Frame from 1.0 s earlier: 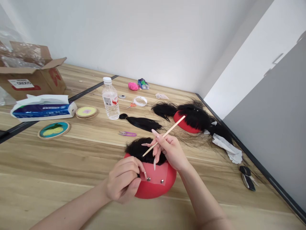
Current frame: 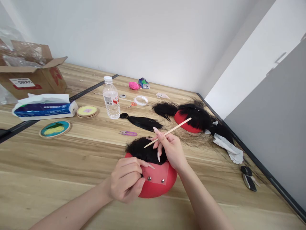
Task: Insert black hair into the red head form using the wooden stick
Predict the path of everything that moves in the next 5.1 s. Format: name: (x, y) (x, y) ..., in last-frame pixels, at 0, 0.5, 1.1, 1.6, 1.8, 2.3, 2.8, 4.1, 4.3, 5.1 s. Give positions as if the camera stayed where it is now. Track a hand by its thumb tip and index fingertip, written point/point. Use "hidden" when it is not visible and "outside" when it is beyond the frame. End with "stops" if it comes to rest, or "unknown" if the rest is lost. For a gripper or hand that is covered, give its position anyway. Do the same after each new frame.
wooden stick: (167, 133) (171, 132) (173, 134) (177, 142) (161, 155) (156, 162) (156, 166) (160, 158) (162, 156) (177, 144)
small lock of black hair: (142, 176) (142, 176) (141, 173) (120, 173) (119, 171) (134, 145) (134, 145) (132, 157) (131, 159) (134, 167)
left hand: (141, 176)/(140, 187) (142, 177)/(141, 187) (140, 174)/(141, 184) (118, 138)/(121, 154) (120, 137)/(122, 149) (131, 145)/(135, 151) (134, 150)/(137, 154) (123, 145)/(125, 155) (128, 160)/(130, 166) (131, 168)/(132, 178)
right hand: (155, 131)/(154, 141) (156, 130)/(154, 140) (157, 132)/(157, 145) (160, 131)/(156, 136) (144, 150)/(143, 140) (144, 152)/(137, 138) (148, 152)/(137, 150) (139, 154)/(139, 148) (144, 147)/(142, 148) (159, 133)/(155, 127)

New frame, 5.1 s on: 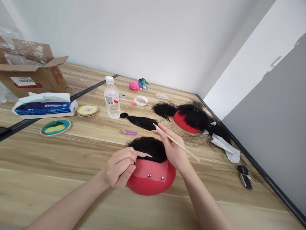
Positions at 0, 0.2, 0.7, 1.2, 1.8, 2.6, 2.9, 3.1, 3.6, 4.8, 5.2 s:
wooden stick: (176, 142) (182, 133) (165, 135) (160, 130) (159, 130) (158, 130) (159, 130) (160, 130) (167, 134) stops
small lock of black hair: (135, 164) (135, 162) (135, 162) (136, 164) (137, 165) (137, 165) (137, 165) (137, 165) (134, 163) (142, 162) (141, 168)
left hand: (133, 165)/(134, 174) (132, 164)/(133, 173) (133, 164)/(134, 171) (134, 167)/(136, 172) (135, 166)/(136, 172) (136, 168)/(137, 173) (136, 167)/(136, 173) (136, 167)/(137, 173) (135, 168)/(132, 170) (143, 164)/(136, 171) (143, 168)/(136, 174)
right hand: (159, 132)/(155, 127) (160, 132)/(158, 138) (149, 141)/(155, 146) (146, 144)/(146, 151) (141, 146)/(146, 153) (142, 146)/(145, 152) (142, 146)/(145, 153) (142, 145)/(144, 153) (153, 138)/(149, 154) (154, 136)/(151, 154) (149, 142)/(147, 151)

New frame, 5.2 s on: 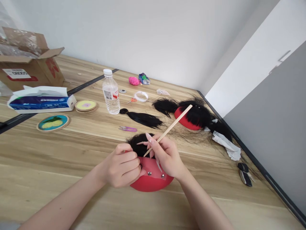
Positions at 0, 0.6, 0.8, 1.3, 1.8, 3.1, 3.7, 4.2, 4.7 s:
wooden stick: (168, 130) (167, 130) (166, 130) (164, 128) (161, 128) (175, 140) (173, 138) (171, 137) (172, 135)
small lock of black hair: (141, 165) (141, 169) (145, 173) (147, 175) (148, 176) (149, 188) stops
left hand: (143, 166)/(136, 172) (140, 170)/(139, 182) (143, 174)/(140, 184) (149, 175)/(142, 184) (148, 177)/(142, 183) (154, 191)/(141, 193) stops
right hand: (149, 139)/(148, 149) (149, 139)/(148, 151) (149, 139)/(149, 151) (146, 139)/(148, 150) (147, 137)/(148, 149) (153, 137)/(150, 158) (155, 134)/(151, 156) (155, 133)/(152, 158) (155, 132)/(154, 155)

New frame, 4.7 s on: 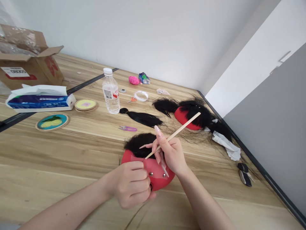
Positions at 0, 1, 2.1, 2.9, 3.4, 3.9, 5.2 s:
wooden stick: (173, 135) (174, 128) (168, 132) (188, 126) (180, 123) (195, 123) (169, 126)
small lock of black hair: (150, 186) (149, 183) (147, 189) (145, 189) (144, 186) (145, 187) (149, 192)
right hand: (156, 132)/(155, 155) (158, 135)/(155, 145) (161, 129)/(157, 138) (178, 123)/(171, 131) (167, 122)/(163, 129) (173, 126)/(170, 135) (150, 137)/(150, 144)

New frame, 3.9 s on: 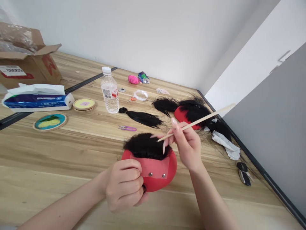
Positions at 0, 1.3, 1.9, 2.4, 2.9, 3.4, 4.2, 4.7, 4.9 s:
wooden stick: (195, 123) (168, 126) (175, 130) (186, 148) (154, 159) (157, 156) (161, 162) (156, 154) (161, 148)
small lock of black hair: (144, 188) (148, 192) (148, 190) (123, 175) (128, 145) (139, 149) (116, 144) (129, 157) (136, 164)
left hand: (149, 191)/(139, 191) (150, 192)/(140, 195) (152, 192)/(139, 195) (137, 152)/(133, 156) (136, 150)/(139, 148) (139, 153)/(136, 156) (113, 120)/(116, 132) unknown
right hand: (173, 126)/(170, 135) (150, 137)/(150, 144) (154, 129)/(154, 136) (168, 130)/(161, 130) (149, 153)/(133, 147) (156, 144)/(142, 145) (147, 157)/(147, 136) (146, 141)/(145, 138) (153, 133)/(150, 133)

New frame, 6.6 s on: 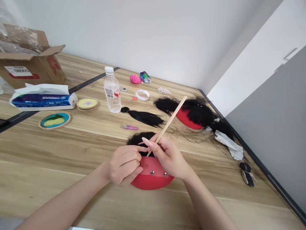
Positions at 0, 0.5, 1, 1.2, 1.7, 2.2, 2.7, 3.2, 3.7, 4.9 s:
wooden stick: (167, 126) (167, 126) (165, 126) (165, 126) (165, 126) (165, 126) (167, 126) (172, 129) stops
small lock of black hair: (140, 164) (140, 164) (140, 164) (140, 164) (140, 164) (140, 164) (140, 164) (138, 158) (144, 157) (144, 164)
left hand: (139, 166)/(139, 173) (140, 167)/(137, 174) (139, 167)/(135, 174) (140, 168)/(137, 174) (140, 167)/(138, 173) (140, 168)/(137, 173) (141, 167)/(137, 174) (138, 164)/(135, 166) (147, 162)/(139, 163) (147, 165)/(139, 172)
right hand: (146, 142)/(148, 151) (146, 142)/(147, 151) (144, 143)/(146, 151) (147, 140)/(147, 149) (148, 141)/(146, 148) (147, 141)/(146, 149) (148, 141)/(146, 150) (155, 136)/(151, 153) (161, 133)/(155, 150) (163, 130)/(155, 150)

